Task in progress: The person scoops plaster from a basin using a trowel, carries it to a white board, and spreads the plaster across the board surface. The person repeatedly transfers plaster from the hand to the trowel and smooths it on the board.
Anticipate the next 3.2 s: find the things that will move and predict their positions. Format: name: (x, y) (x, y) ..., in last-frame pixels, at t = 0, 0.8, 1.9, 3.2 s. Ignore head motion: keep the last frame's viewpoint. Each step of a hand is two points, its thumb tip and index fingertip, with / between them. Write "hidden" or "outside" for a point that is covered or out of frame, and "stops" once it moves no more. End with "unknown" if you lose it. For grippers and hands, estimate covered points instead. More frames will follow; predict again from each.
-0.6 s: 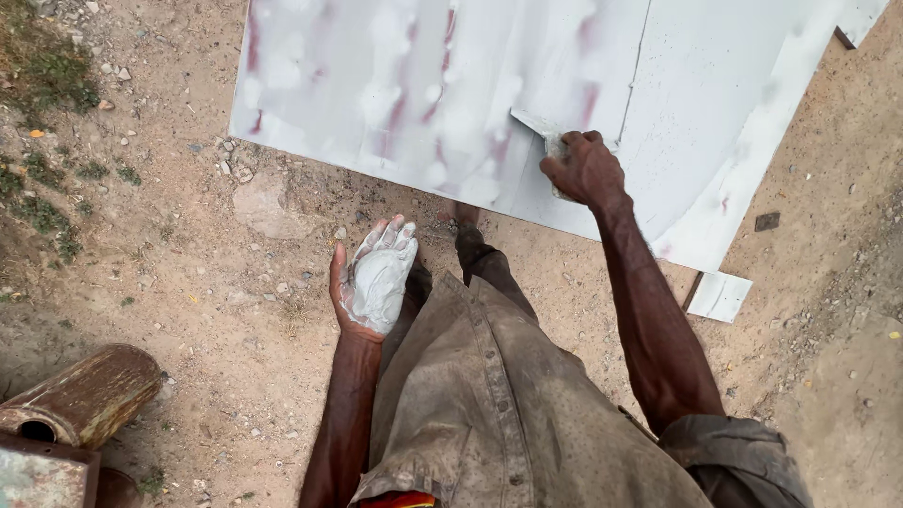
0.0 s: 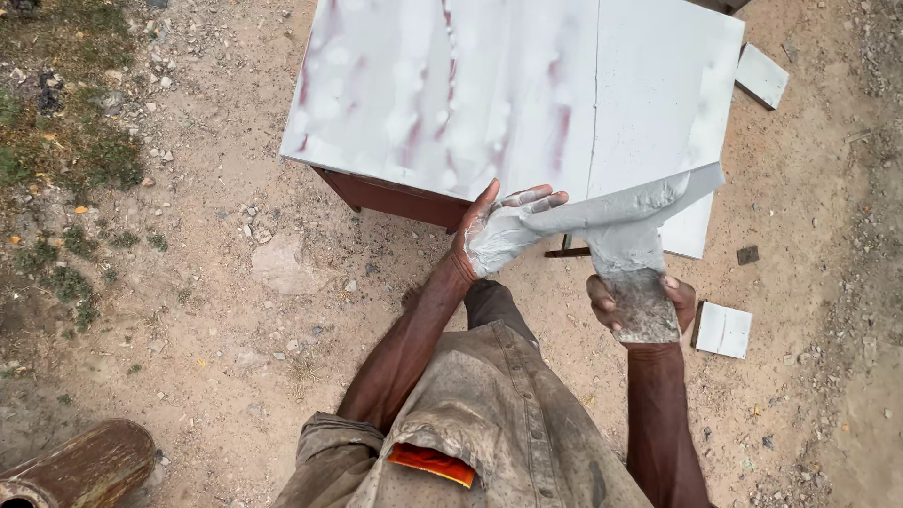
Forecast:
T-shaped metal trowel: (629, 243) (597, 175) (729, 112) (694, 94)
left hand: (491, 186)/(545, 195) (406, 140)/(469, 110) (543, 128)/(564, 142) (493, 216)/(521, 220)
right hand: (672, 282)/(617, 243) (589, 227)/(593, 175) (739, 129)/(727, 109) (685, 130)/(701, 100)

